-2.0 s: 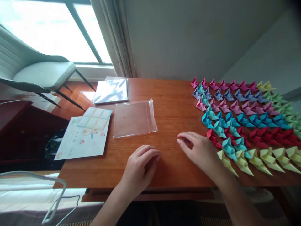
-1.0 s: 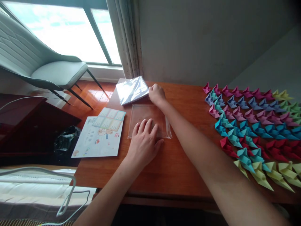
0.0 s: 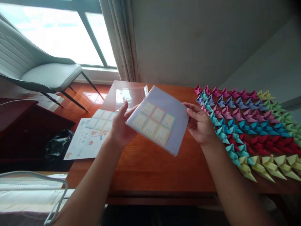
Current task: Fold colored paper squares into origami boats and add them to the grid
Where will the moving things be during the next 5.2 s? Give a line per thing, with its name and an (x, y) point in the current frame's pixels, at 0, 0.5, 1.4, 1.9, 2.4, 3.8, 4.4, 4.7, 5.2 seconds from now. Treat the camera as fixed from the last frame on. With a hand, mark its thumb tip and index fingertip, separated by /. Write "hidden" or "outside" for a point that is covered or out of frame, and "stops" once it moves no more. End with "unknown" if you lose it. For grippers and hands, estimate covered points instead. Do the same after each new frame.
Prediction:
plastic-wrapped pack of origami paper: (159, 120) (167, 145) (166, 146) (165, 147) (167, 141) (158, 144) (156, 139) (155, 138) (150, 135)
left hand: (133, 102)/(151, 108) (155, 137)/(155, 130) (154, 140)/(154, 133) (152, 137)/(150, 130) (154, 153)/(154, 142) (148, 140)/(143, 132) (147, 139)/(141, 132) (144, 138)/(138, 133) (142, 139)/(135, 133)
right hand: (186, 109)/(182, 105) (182, 117)/(178, 116) (182, 121)/(177, 117) (184, 121)/(182, 119) (184, 118)/(183, 126) (179, 120)/(181, 127) (172, 125)/(173, 129) (176, 123)/(178, 127) (170, 127)/(170, 130)

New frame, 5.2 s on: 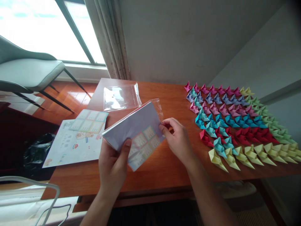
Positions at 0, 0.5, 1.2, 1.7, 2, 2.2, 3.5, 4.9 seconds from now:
plastic-wrapped pack of origami paper: (136, 134) (134, 131) (135, 133) (158, 157) (155, 153) (154, 150) (151, 146) (112, 140)
white cover card with bear print: hidden hidden hidden (158, 157) (155, 154) (154, 150) (156, 144) (55, 145)
red paper square: hidden hidden hidden hidden hidden hidden (128, 149) (112, 140)
left hand: (131, 139)/(124, 133) (126, 138)/(119, 134) (127, 139)/(120, 132) (141, 165)/(152, 157) (138, 159)/(151, 154) (132, 149)/(124, 128) (133, 145)/(134, 134) (87, 140)/(90, 128)
right hand: (161, 125)/(161, 129) (162, 123)/(162, 126) (166, 119)/(165, 123) (169, 128)/(163, 130) (172, 134)/(167, 129) (172, 136)/(166, 129) (176, 135)/(177, 133) (128, 123)/(126, 121)

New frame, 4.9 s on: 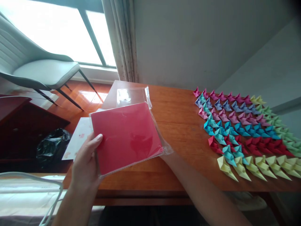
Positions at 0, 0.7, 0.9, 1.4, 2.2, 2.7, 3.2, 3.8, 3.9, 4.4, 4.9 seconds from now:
plastic-wrapped pack of origami paper: (127, 138) (142, 140) (143, 140) (146, 137) (148, 137) (148, 137) (148, 137) (146, 133) (144, 127) (127, 94) (126, 97)
white cover card with bear print: (79, 138) (93, 137) stops
red paper square: (127, 138) (143, 141) (144, 140) (148, 137) (151, 137) (152, 136) (152, 136) (153, 133) (151, 127) (133, 97) (153, 111)
left hand: (107, 137)/(108, 126) (130, 138)/(128, 128) (131, 136)/(131, 127) (136, 133)/(135, 124) (135, 133)/(134, 124) (135, 134)/(134, 124) (134, 134)/(134, 123) (131, 129)/(131, 121) (127, 122)/(129, 114) (120, 83)/(118, 81) (119, 88)/(117, 83)
right hand: (140, 124)/(137, 122) (161, 134)/(163, 132) (162, 133)/(166, 135) (165, 130)/(167, 131) (168, 129)/(169, 131) (168, 130)/(169, 129) (169, 129)/(170, 129) (169, 126)/(170, 126) (168, 121)/(169, 122) (146, 96)/(146, 98) (163, 110)/(163, 113)

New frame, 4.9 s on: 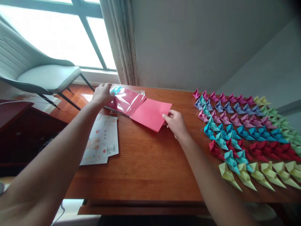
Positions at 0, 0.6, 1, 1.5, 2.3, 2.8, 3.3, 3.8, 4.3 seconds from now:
red paper square: (151, 114) (169, 154) (166, 153) (166, 149) (166, 148) (165, 147) (165, 148) (164, 148) (165, 144)
left hand: (118, 92)/(115, 87) (172, 186)/(172, 157) (167, 174)/(170, 168) (164, 168)/(169, 154) (151, 162)/(158, 144) (150, 159)/(155, 142) (148, 160)/(153, 144) (150, 163)/(156, 146) (173, 174)/(175, 155)
right hand: (161, 114)/(162, 116) (182, 152)/(180, 145) (191, 158)/(185, 147) (185, 158)/(183, 152) (181, 150)/(178, 143) (182, 150)/(180, 143) (182, 151)/(179, 143) (180, 150)/(178, 143) (179, 146)/(177, 139)

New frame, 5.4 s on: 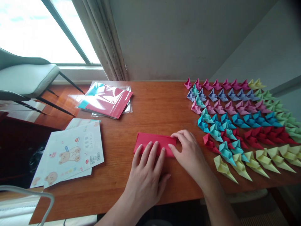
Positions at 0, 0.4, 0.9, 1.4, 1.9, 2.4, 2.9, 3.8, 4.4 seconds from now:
red paper square: (155, 144) (156, 143) (158, 146) (162, 158) (165, 158) stops
left hand: (168, 173)/(166, 150) (168, 172)/(166, 150) (158, 168)/(162, 150) (145, 152)/(141, 141) (146, 151)/(143, 151) (145, 151)/(142, 150) (144, 150)/(141, 150) (146, 151)/(142, 150) (147, 148)/(143, 149)
right hand: (172, 143)/(171, 138) (173, 142)/(173, 142) (175, 142)/(174, 141) (184, 151)/(183, 149) (187, 147)/(188, 145) (186, 148)/(188, 143) (186, 147)/(187, 144) (188, 148)/(188, 147) (183, 144)/(184, 144)

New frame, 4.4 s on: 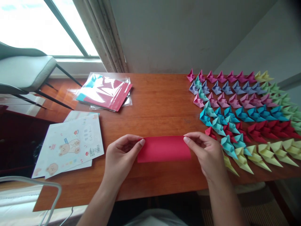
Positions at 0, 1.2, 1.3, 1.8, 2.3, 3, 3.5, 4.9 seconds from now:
red paper square: (164, 149) (163, 142) (163, 143) (163, 144) (162, 141) (163, 141) (161, 143) (164, 159)
left hand: (147, 141)/(143, 142) (148, 139)/(154, 139) (154, 138)/(153, 141) (159, 143)/(162, 145) (163, 150)/(164, 141) (160, 151)/(162, 142) (146, 161)/(155, 152) (141, 152)/(145, 154)
right hand: (184, 137)/(184, 137) (178, 133)/(174, 135) (173, 134)/(174, 136) (168, 138)/(165, 140) (172, 145)/(168, 140) (173, 153)/(167, 147) (171, 154)/(167, 148) (187, 154)/(186, 158)

